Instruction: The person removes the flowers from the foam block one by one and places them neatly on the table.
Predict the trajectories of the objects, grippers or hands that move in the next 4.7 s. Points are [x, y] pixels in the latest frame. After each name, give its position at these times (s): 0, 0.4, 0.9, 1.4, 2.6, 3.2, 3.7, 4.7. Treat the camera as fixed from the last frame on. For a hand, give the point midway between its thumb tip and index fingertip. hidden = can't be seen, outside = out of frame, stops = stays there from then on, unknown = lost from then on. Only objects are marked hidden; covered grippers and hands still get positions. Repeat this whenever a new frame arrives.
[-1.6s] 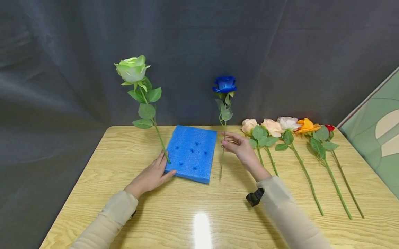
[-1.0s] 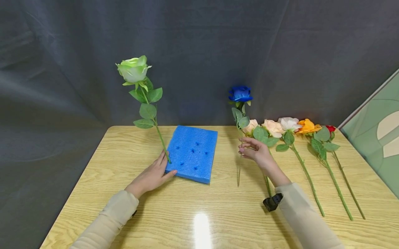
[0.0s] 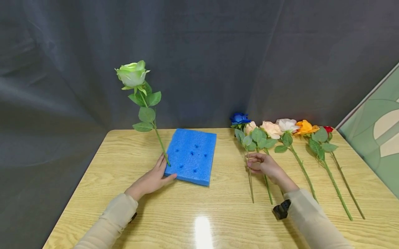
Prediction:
pale green rose: [149, 114] [149, 114] [149, 114] [149, 114] [149, 114] [149, 114] [150, 115] [183, 111]
right hand: [252, 160] [251, 163] [252, 160] [242, 148] [189, 154] [180, 157] [174, 156] [181, 151]

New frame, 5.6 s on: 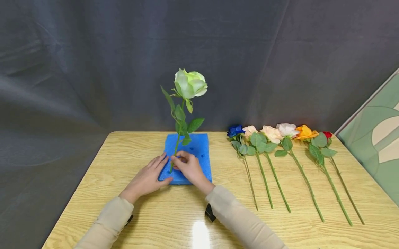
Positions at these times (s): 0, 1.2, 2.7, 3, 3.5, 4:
pale green rose: [182, 122] [178, 123] [234, 140] [234, 150] [233, 160] [231, 165]
right hand: [176, 158] [175, 152] [236, 155] [237, 164] [236, 172] [234, 175]

